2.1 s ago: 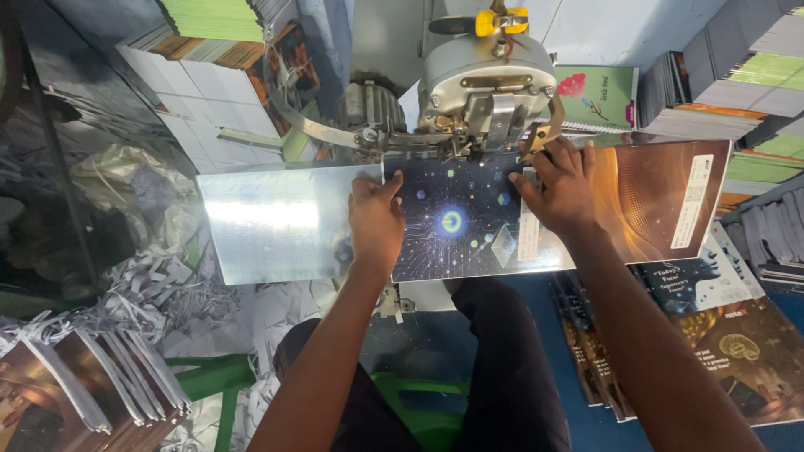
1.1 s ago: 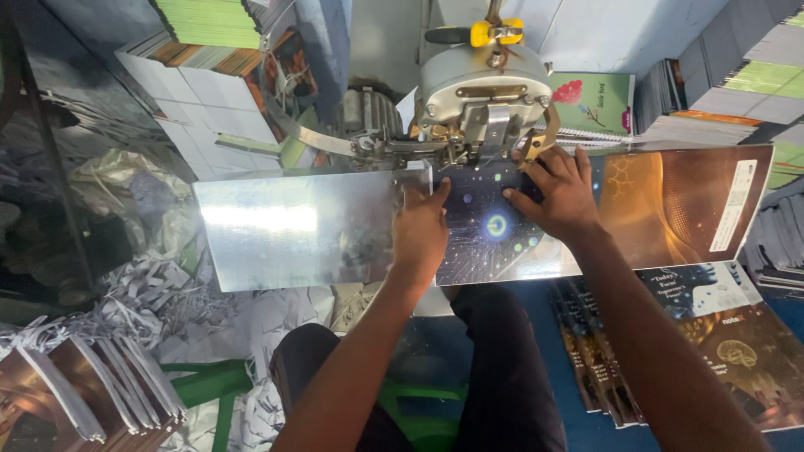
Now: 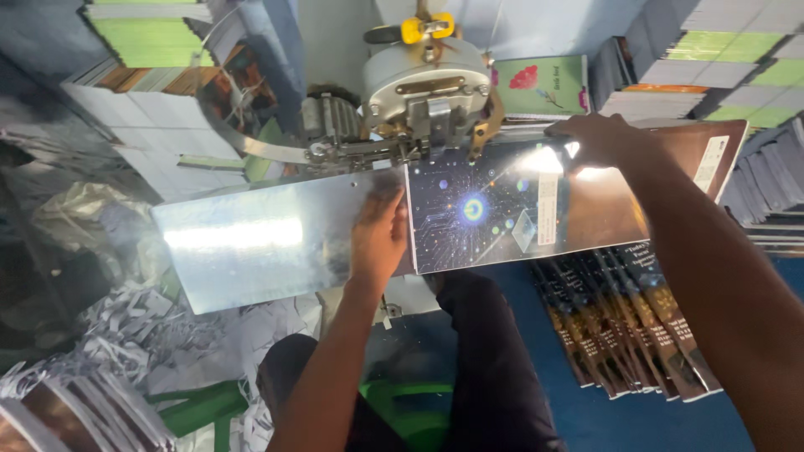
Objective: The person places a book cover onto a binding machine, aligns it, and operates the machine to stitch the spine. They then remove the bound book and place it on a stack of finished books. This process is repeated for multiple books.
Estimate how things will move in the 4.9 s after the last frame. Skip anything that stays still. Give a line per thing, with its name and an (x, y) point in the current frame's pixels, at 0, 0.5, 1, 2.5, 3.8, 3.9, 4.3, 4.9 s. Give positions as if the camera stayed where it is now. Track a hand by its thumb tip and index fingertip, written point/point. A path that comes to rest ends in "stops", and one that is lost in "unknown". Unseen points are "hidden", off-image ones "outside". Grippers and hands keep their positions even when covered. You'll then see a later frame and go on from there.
long blue and brown glossy book: (569, 201) (635, 221) (745, 265) (633, 283) stops
left hand: (401, 211)/(401, 189) (402, 214)/(407, 190) (404, 221)/(406, 195) (403, 224)/(402, 196) (343, 219)/(334, 207) (331, 221)/(323, 216) (286, 238)/(281, 227) (208, 297)/(185, 274)
right hand: (572, 177)/(552, 131) (653, 203)/(652, 178) (777, 275)/(795, 259) (676, 226)/(726, 186) (429, 217)/(426, 182) (406, 224)/(402, 198) (348, 226)/(335, 193) (303, 224)/(292, 187)

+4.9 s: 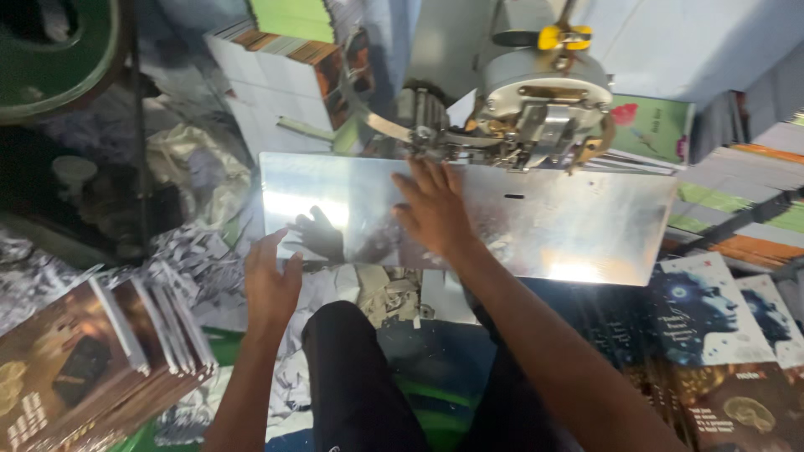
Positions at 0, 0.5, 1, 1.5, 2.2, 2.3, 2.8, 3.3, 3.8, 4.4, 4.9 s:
long blue and brown glossy book: (44, 370) (44, 370) (44, 370) outside outside outside outside outside (5, 431) (159, 376) (192, 297)
left hand: (297, 256)/(285, 230) (189, 337)/(123, 306) (136, 386)/(103, 358) (80, 370)/(72, 358) (215, 337)/(205, 319) (223, 342)/(203, 321) (155, 300)/(134, 272) (159, 308)/(145, 294) (172, 312)/(159, 291) (10, 279)/outside outside
right hand: (396, 211)/(395, 174) (387, 211)/(387, 174) (387, 212)/(385, 174) (385, 212)/(384, 172) (216, 303)/(218, 320) (222, 307)/(220, 316) (252, 317)/(244, 305) (259, 317)/(262, 286) (272, 327)/(267, 327) (384, 308)/(371, 313) (458, 276)/(450, 280)

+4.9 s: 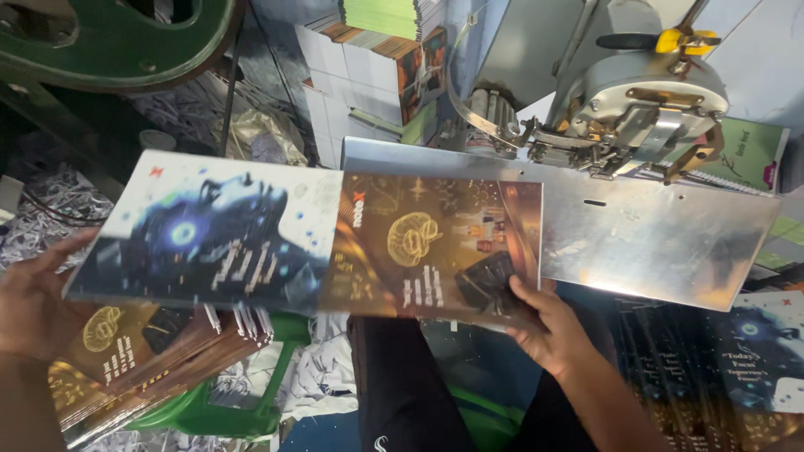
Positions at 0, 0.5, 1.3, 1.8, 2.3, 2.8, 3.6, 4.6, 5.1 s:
long blue and brown glossy book: (327, 245) (330, 228) (304, 250) (275, 248) (241, 172) (284, 161) (369, 196) (440, 206) (452, 206)
left hand: (50, 252)/(95, 240) (87, 213)/(82, 188) (67, 192)/(56, 164) (42, 197)/(34, 180) (46, 138)/(32, 117) (115, 88)/(101, 62) (237, 129)/(238, 117) (301, 146)/(302, 128) (311, 145)/(313, 129)
right hand: (519, 280)/(510, 283) (560, 239)/(516, 253) (524, 244)/(513, 259) (512, 247)/(495, 256) (455, 226)/(456, 230) (472, 187)/(473, 202) (532, 186)/(543, 196) (610, 192)/(618, 209) (617, 200)/(629, 172)

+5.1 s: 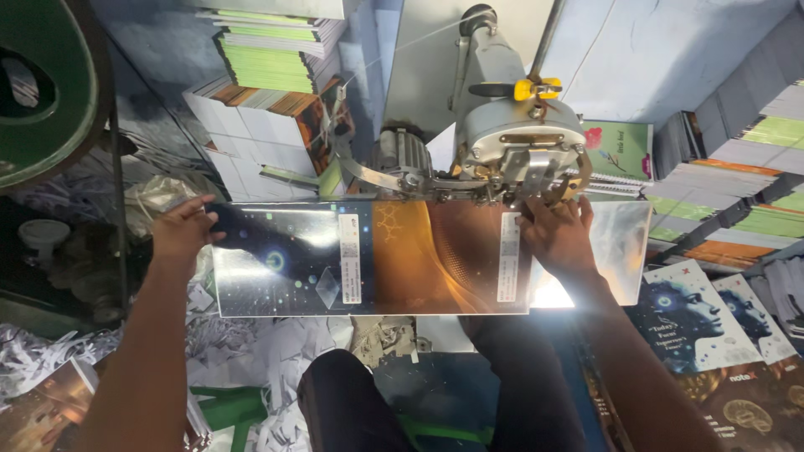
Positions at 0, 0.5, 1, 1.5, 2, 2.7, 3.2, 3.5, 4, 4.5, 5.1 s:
long blue and brown glossy book: (373, 257) (368, 258) (370, 259) (397, 260) (422, 260) (443, 259) (465, 256) (471, 256) (483, 254) (514, 256) (533, 255)
left hand: (215, 217)/(214, 200) (207, 218)/(206, 201) (212, 218)/(209, 196) (243, 219)/(242, 199) (266, 218)/(267, 200) (288, 216)/(289, 198) (309, 214)/(311, 195) (315, 214)/(318, 195) (325, 226)/(325, 213) (353, 230)/(358, 214) (375, 227)/(381, 216)
right hand: (522, 224)/(526, 196) (517, 228)/(526, 199) (519, 228)/(529, 198) (548, 227)/(559, 206) (571, 225)/(578, 196) (591, 223)/(600, 194) (610, 218)/(620, 192) (618, 217)/(627, 191) (605, 211)/(619, 185) (547, 219)/(559, 197) (566, 219)/(575, 189)

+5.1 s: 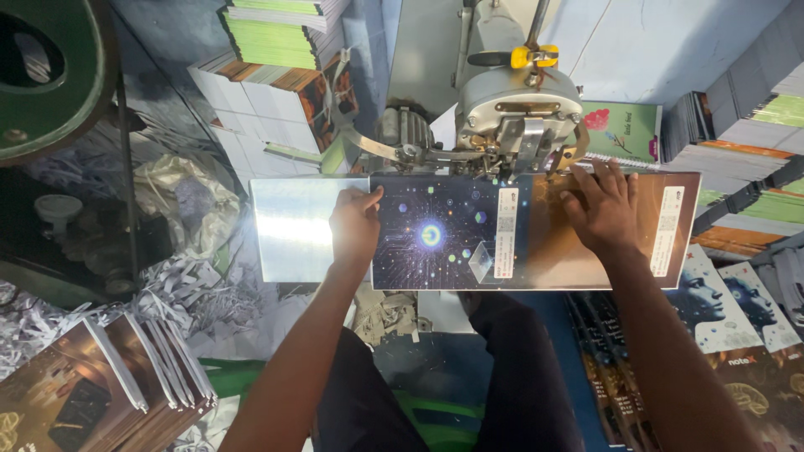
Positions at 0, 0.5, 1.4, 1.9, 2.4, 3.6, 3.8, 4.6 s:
long blue and brown glossy book: (530, 231) (546, 232) (578, 235) (596, 232) (618, 233) (626, 239) (628, 243) (746, 316)
left hand: (374, 201)/(380, 190) (387, 208)/(396, 190) (423, 213)/(433, 191) (437, 213)/(450, 191) (458, 209)/(472, 192) (466, 226)/(478, 198) (466, 229)/(479, 201) (468, 231)/(480, 208)
right hand: (565, 197)/(575, 166) (517, 205)/(530, 169) (542, 210)/(557, 178) (508, 217)/(523, 172) (527, 217)/(540, 172) (633, 220)/(605, 175) (651, 219)/(629, 177) (800, 315)/(793, 293)

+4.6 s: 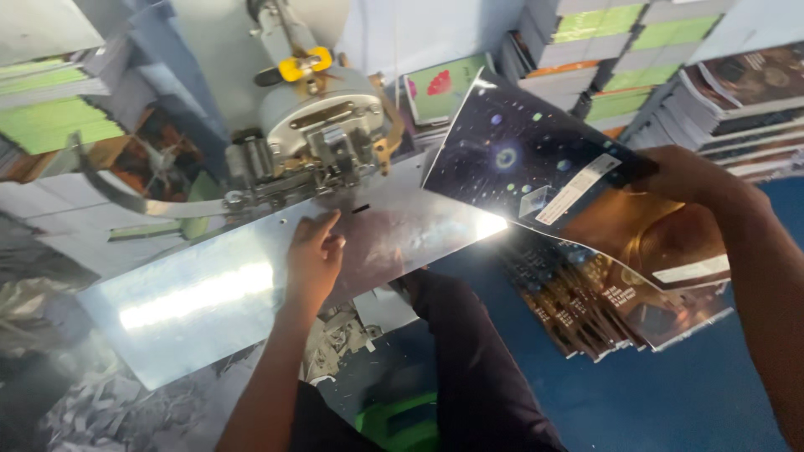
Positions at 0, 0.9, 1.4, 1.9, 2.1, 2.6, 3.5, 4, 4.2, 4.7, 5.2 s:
long blue and brown glossy book: (597, 207) (768, 171) (591, 242) stops
left hand: (336, 238)/(336, 213) (338, 242)/(338, 214) (341, 243)/(340, 212) (341, 241)/(341, 212) (341, 241)/(335, 213) (338, 239)/(323, 237) (261, 272)/(242, 252) (197, 330)/(160, 302) (156, 356)/(118, 334) outside outside
right hand: (631, 189)/(621, 173) (765, 186)/(748, 173) (623, 220)/(655, 180) (615, 163)/(653, 115) (588, 146)/(623, 92) (481, 156)/(493, 107) (312, 264)/(305, 251) (253, 263)/(221, 232) (237, 256)/(208, 219) (229, 261)/(201, 222) (226, 264)/(198, 225)

